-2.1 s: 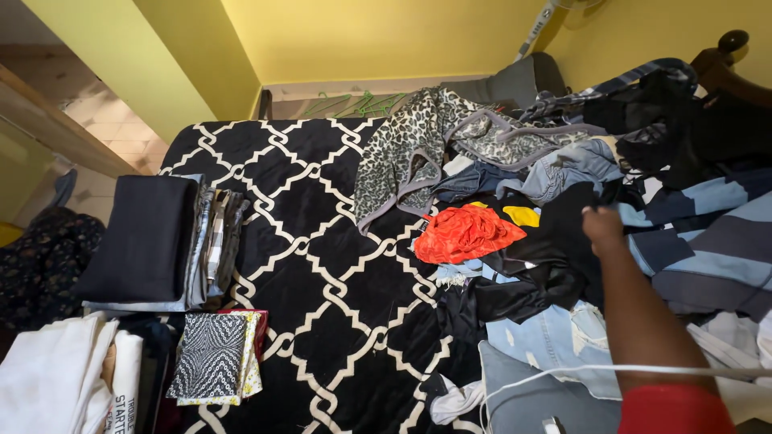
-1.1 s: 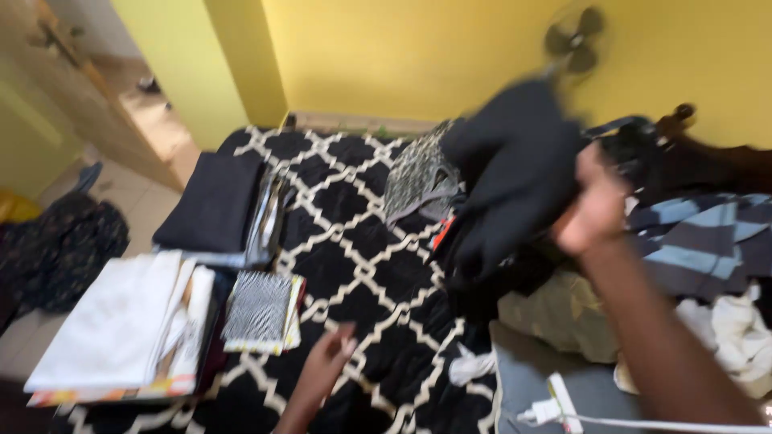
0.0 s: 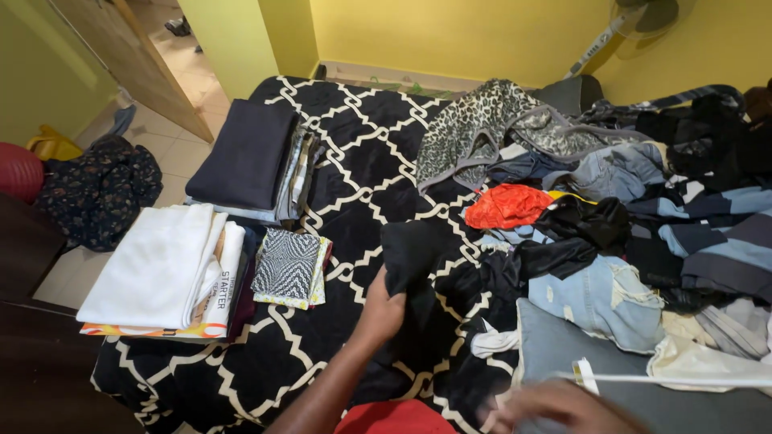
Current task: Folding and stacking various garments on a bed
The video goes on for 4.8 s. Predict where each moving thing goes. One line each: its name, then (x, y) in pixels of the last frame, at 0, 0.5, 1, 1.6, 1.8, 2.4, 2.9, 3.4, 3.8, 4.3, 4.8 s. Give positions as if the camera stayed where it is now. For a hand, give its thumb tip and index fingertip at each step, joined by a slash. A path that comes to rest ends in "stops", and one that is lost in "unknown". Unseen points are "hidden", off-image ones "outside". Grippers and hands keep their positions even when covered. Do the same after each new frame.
black leggings: (413, 271) (440, 307) (444, 295) (442, 248) (440, 259) (419, 284) (420, 281) (426, 283) (415, 285) (394, 285) (395, 250)
left hand: (398, 297)/(406, 258) (427, 344)/(428, 311) (368, 272)/(377, 259) (343, 213)/(344, 212) (341, 224)/(330, 228) (375, 224)/(368, 226) (395, 283)/(400, 249) (417, 231)/(408, 219) (443, 245)/(440, 211) (427, 230)/(415, 193) (439, 214)/(408, 168)
right hand: (570, 403)/(568, 387) (456, 309)/(450, 286) (516, 273)/(510, 249) (603, 215)/(580, 196) (582, 227)/(564, 221) (475, 233)/(478, 227) (440, 262)/(435, 235) (473, 249)/(469, 220) (462, 272)/(471, 246) (413, 308)/(410, 287) (392, 326)/(395, 299)

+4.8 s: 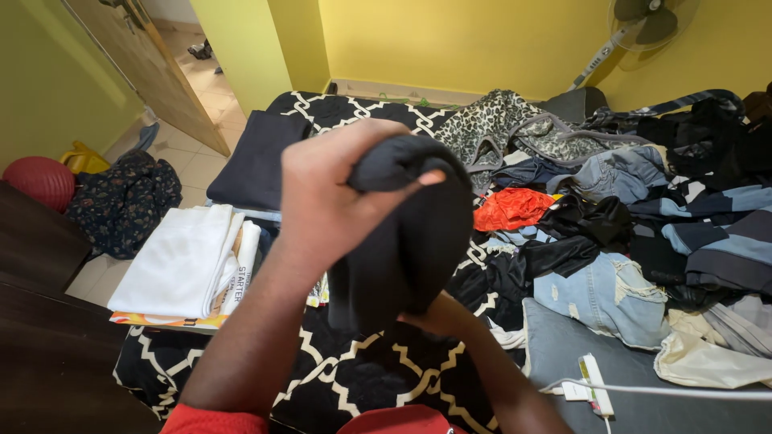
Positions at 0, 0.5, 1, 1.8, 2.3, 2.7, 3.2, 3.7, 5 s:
black leggings: (404, 235) (366, 205) (384, 213) (396, 248) (396, 252) (396, 250) (396, 246) (390, 249) (381, 274)
left hand: (437, 177)/(412, 140) (301, 148)/(292, 136) (301, 132)/(296, 127) (386, 360)/(385, 334) (354, 349)/(359, 349) (348, 364)/(352, 366) (353, 345)/(358, 345) (395, 361)/(392, 347) (375, 341)/(360, 333)
right hand: (403, 317)/(406, 293) (554, 251)/(544, 229) (614, 257)/(610, 247) (498, 308)/(505, 301) (505, 314)/(511, 314) (497, 318)/(502, 315) (540, 245)/(549, 239) (499, 180)/(501, 170) (385, 349)/(388, 344)

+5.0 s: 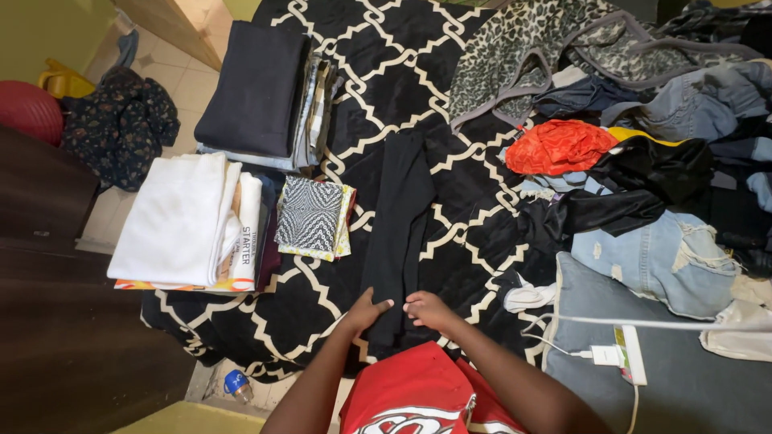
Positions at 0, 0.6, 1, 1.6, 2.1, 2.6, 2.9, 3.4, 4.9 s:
left hand: (395, 301)/(379, 289) (370, 311)/(370, 300) (373, 299)/(368, 310) (385, 293)/(385, 292) (378, 301)/(370, 296) (370, 306)/(365, 300) (372, 301)/(367, 292) (376, 294)/(369, 292) (378, 301)/(363, 288)
right hand: (405, 309)/(408, 301) (408, 232)/(416, 224) (388, 278)/(393, 279) (389, 294)/(399, 291) (391, 301)/(397, 303) (428, 204)/(429, 207) (427, 196)/(430, 200) (433, 195)/(442, 193) (389, 289)/(385, 267)

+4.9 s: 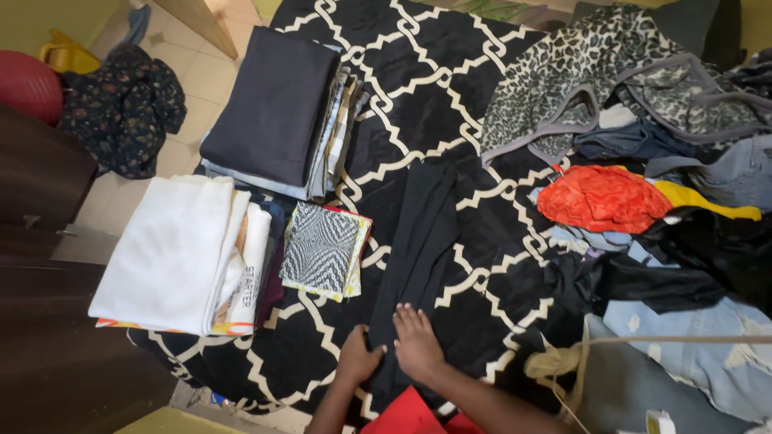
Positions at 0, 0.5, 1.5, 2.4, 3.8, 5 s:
black leggings: (416, 265) (417, 278) (416, 289) (416, 305) (419, 251) (418, 253)
left hand: (384, 349)/(369, 330) (392, 365)/(396, 358) (385, 366)/(384, 358) (384, 379)/(392, 377) (394, 289)/(401, 293) (407, 237)/(391, 227)
right hand: (398, 339)/(396, 314) (403, 349)/(410, 352) (402, 376)/(403, 359) (431, 370)/(429, 333) (427, 256)/(435, 266) (439, 249)/(446, 244)

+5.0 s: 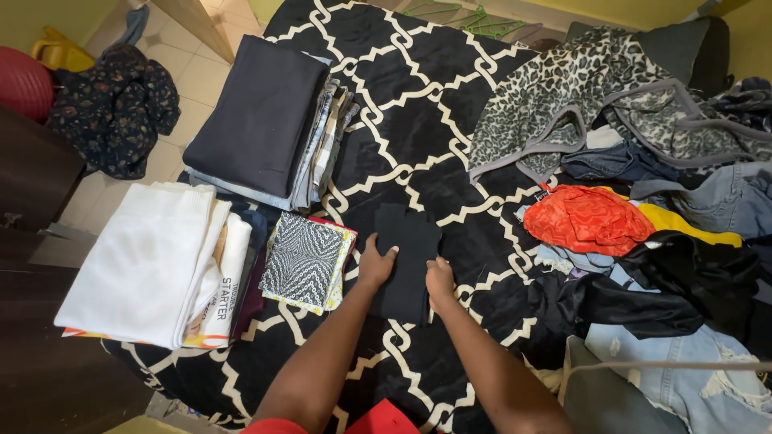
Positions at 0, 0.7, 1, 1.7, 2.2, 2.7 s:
black leggings: (404, 263) (404, 283) (395, 349) (273, 360) (140, 281) (138, 270)
left hand: (394, 246)/(377, 235) (400, 281)/(389, 278) (384, 346)/(394, 347) (245, 379)/(259, 339) (117, 276)/(136, 275) (105, 259)/(93, 227)
right hand: (425, 259)/(432, 254) (410, 282)/(416, 278) (406, 350)/(400, 343) (410, 404)/(395, 394) (437, 400)/(420, 397) (433, 401)/(424, 400)

